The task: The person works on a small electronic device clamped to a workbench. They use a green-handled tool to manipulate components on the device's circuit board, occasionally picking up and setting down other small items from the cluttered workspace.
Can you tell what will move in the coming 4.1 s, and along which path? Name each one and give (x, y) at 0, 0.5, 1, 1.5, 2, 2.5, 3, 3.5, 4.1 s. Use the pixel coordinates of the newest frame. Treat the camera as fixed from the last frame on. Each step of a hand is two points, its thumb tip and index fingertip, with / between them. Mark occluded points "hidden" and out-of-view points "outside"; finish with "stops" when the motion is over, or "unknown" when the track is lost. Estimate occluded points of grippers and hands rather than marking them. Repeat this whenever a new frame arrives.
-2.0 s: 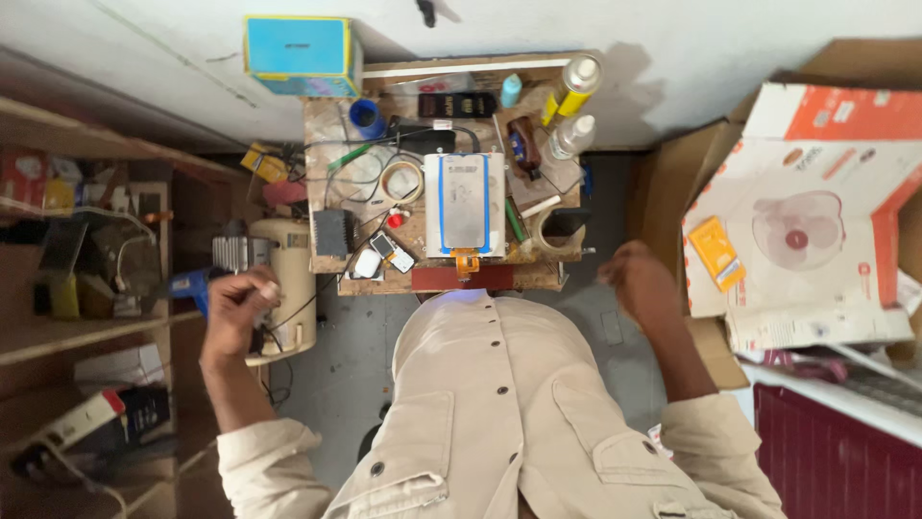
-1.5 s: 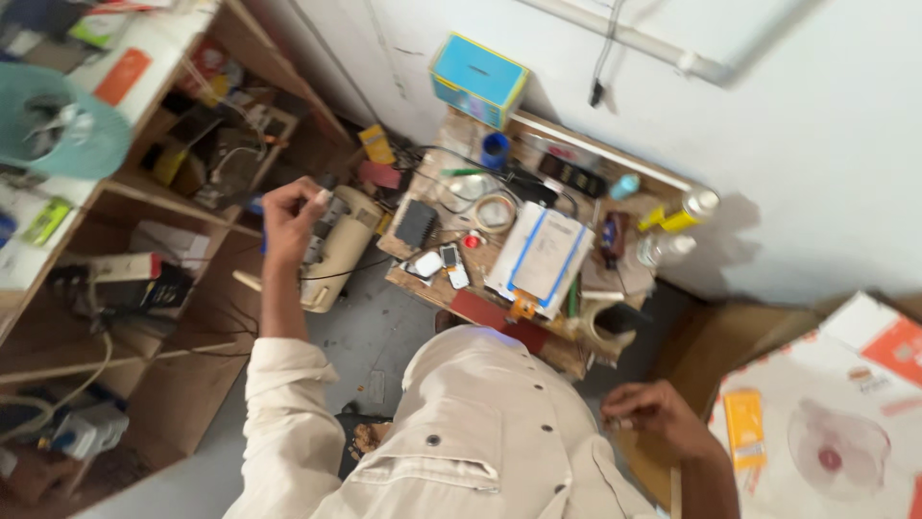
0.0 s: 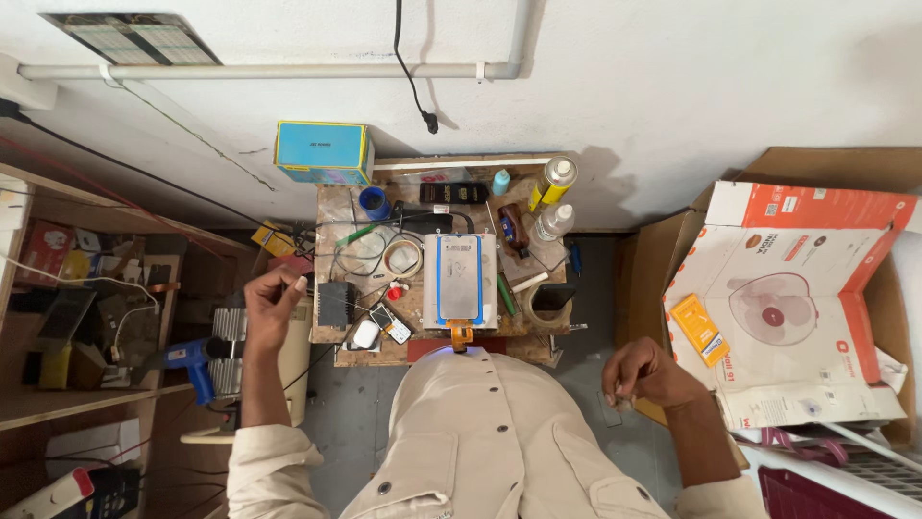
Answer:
clear wire spool with green and pink label: hidden hidden hidden hidden (431, 365) (447, 373) (465, 383) (486, 394) (496, 389)
small pale grip on the cutting wire's end: (622, 398) (713, 296) (625, 409) (651, 344) (674, 289) (654, 354) (618, 320) (587, 292) (608, 277)
left hand: (305, 282)/(299, 295) (420, 362)/(415, 365) (331, 285)/(332, 288) (375, 316)/(371, 320) (452, 385)/(453, 383) (390, 301)/(398, 297) (397, 295)/(397, 294) (500, 416)/(507, 411) (513, 403)/(513, 398)
right hand: (620, 395)/(628, 395) (699, 289)/(706, 285) (627, 405)/(631, 393) (594, 379)/(582, 377) (671, 290)/(677, 287) (654, 356)/(663, 359) (550, 379)/(541, 378) (602, 291)/(594, 285) (609, 278)/(617, 275)

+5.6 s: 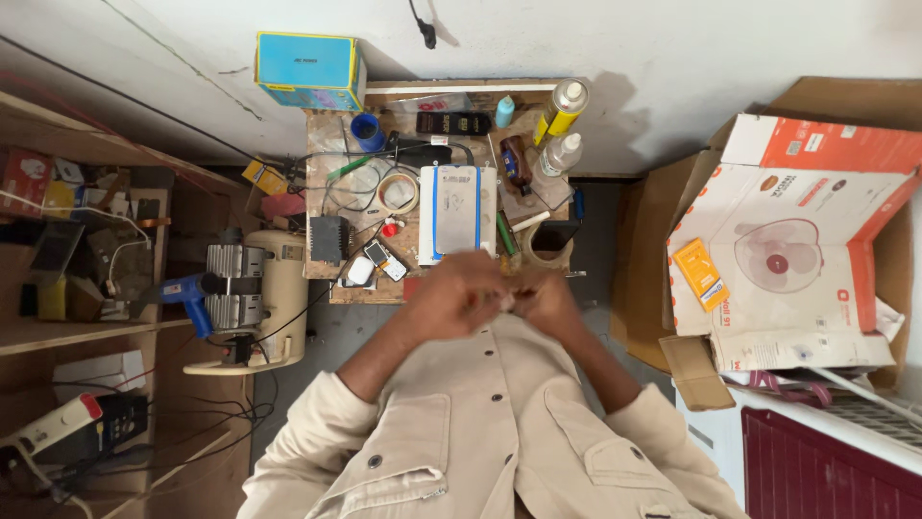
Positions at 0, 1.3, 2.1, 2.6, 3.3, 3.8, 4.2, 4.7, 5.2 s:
clear wire spool with green and pink label: hidden (465, 309) (461, 209) (459, 160) (466, 183) (430, 145) (442, 115) stops
small pale grip on the cutting wire's end: (513, 296) (499, 310) (554, 250) hidden hidden hidden hidden hidden hidden
left hand: (505, 301)/(504, 296) (481, 309)/(480, 302) (444, 207)/(464, 191) (449, 168)/(469, 154) (474, 186)/(474, 178) (431, 156)/(439, 149) (463, 134)/(446, 123) stops
right hand: (507, 301)/(504, 296) (506, 318)/(504, 313) (549, 244)/(546, 246) (562, 246)/(567, 225) (543, 251)/(572, 243) (528, 266)/(528, 251) (539, 257)/(537, 226) (542, 250)/(539, 220) (536, 249)/(534, 221)

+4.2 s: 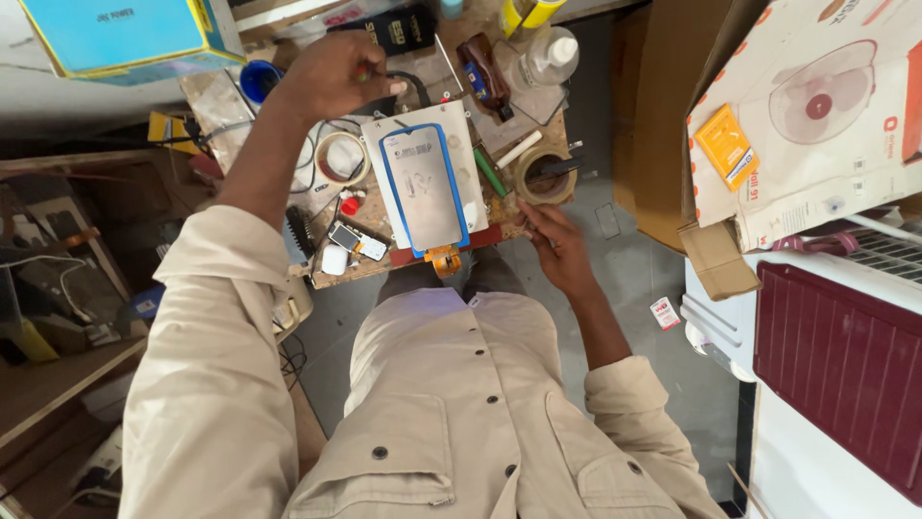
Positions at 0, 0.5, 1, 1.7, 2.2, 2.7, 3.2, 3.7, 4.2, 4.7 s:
clear wire spool with green and pink label: (363, 75) (363, 80) (362, 82) hidden hidden hidden (355, 188) (302, 275) hidden hidden
small pale grip on the cutting wire's end: hidden hidden hidden hidden (527, 245) hidden hidden hidden (604, 147) (488, 168)
left hand: (399, 95)/(372, 84) (398, 93)/(376, 79) (397, 96)/(373, 83) (328, 106)/(311, 108) (360, 153)/(379, 138) (307, 172)/(316, 154) (365, 205)/(387, 167) (313, 280)/(314, 243) (396, 226)/(400, 184) (361, 329)/(360, 293)
right hand: (529, 233)/(520, 200) (532, 225)/(521, 194) (523, 227)/(515, 198) (483, 205)/(474, 184) (524, 250)/(516, 234) (489, 209)/(477, 187) (576, 231)/(571, 218) (483, 174)/(476, 166) (598, 149)/(595, 140) (484, 173)/(478, 160)

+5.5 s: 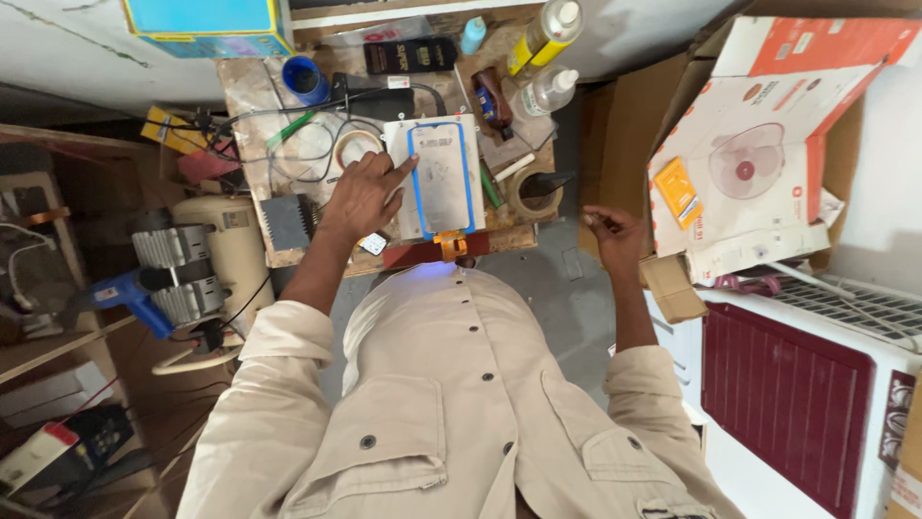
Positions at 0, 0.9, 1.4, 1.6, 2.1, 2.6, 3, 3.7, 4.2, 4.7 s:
clear wire spool with green and pink label: hidden hidden hidden hidden hidden hidden (323, 131) (290, 112) (289, 125) (317, 139)
blue-edged phone screen with orange flex cable: (442, 179) (442, 179) (442, 179) (442, 179) (442, 179) (442, 179) (433, 168) (424, 166) (429, 168) (434, 165)
small pale grip on the cutting wire's end: (592, 219) (545, 246) hidden hidden hidden hidden hidden hidden hidden hidden
left hand: (394, 197)/(411, 158) (357, 203)/(375, 168) (351, 179)/(374, 153) (267, 182)/(294, 154) (284, 149)/(320, 125) (270, 113)/(298, 93) (348, 128)/(345, 116) (310, 108)/(300, 102) (313, 122)/(301, 116) (340, 148)/(338, 134)
right hand: (584, 219)/(588, 209) (537, 249)/(537, 237) (547, 236)/(550, 227) (496, 192)/(496, 179) (517, 186)/(519, 180) (498, 135)/(501, 127) (563, 123)/(566, 119) (526, 125)/(528, 119) (526, 118)/(529, 111) (541, 211)/(542, 205)

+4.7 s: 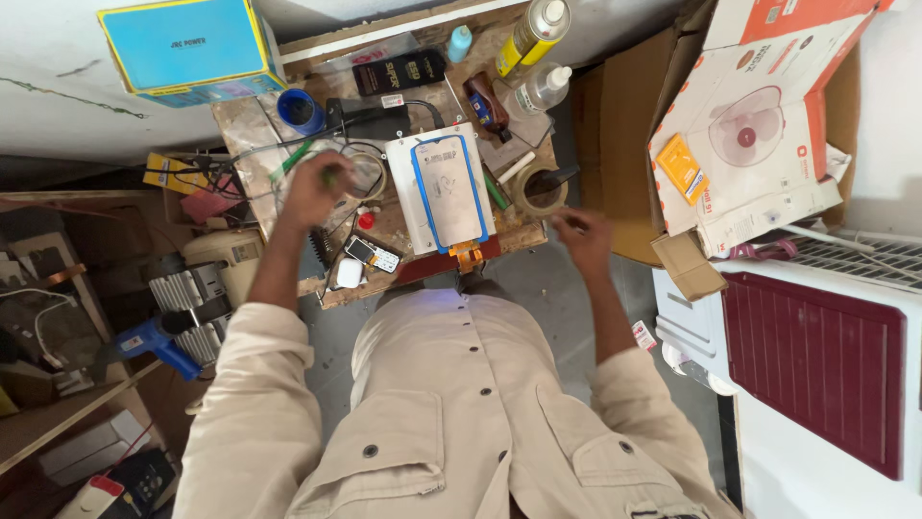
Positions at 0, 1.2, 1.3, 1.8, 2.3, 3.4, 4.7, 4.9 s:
small pale grip on the cutting wire's end: hidden hidden hidden (592, 244) (600, 246) (604, 248) (486, 306) (476, 251)
left hand: (354, 183)/(350, 170) (254, 323)/(257, 303) (250, 338)/(250, 324) (507, 215)/(510, 210) (521, 230)/(518, 229) (527, 262)/(527, 259) (425, 308)/(422, 305) (452, 334)/(448, 329)
right hand: (554, 219)/(555, 213) (590, 206)/(590, 200) (613, 201)/(613, 197) (593, 239)/(592, 234) (600, 241)/(599, 235) (610, 256)/(606, 230) (489, 302)/(484, 292) (478, 255)/(474, 245)

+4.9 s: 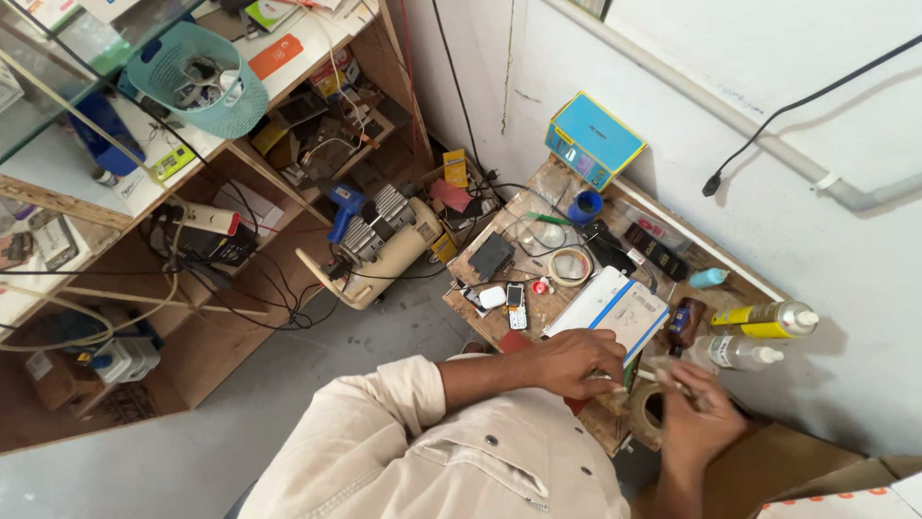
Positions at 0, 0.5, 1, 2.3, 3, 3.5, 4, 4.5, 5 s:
clear wire spool with green and pink label: hidden hidden hidden hidden (603, 355) (618, 359) (618, 361) (686, 369) (634, 364)
small pale grip on the cutting wire's end: (663, 375) (644, 378) (635, 388) (623, 390) (649, 391) (652, 374) hidden hidden hidden
left hand: (613, 390)/(610, 386) (615, 399)/(611, 394) (616, 398)/(612, 393) (602, 406)/(604, 399) (619, 324)/(642, 333) (630, 335)/(654, 325) (609, 312)/(623, 308) (604, 341)/(613, 349) (630, 366)/(656, 327)
right hand: (660, 379)/(668, 370) (642, 387)/(647, 378) (633, 394)/(641, 385) (619, 395)/(630, 376) (649, 392)/(658, 375) (637, 380)/(657, 364) (616, 380)/(636, 375) (693, 385)/(687, 370) (645, 376)/(656, 368)

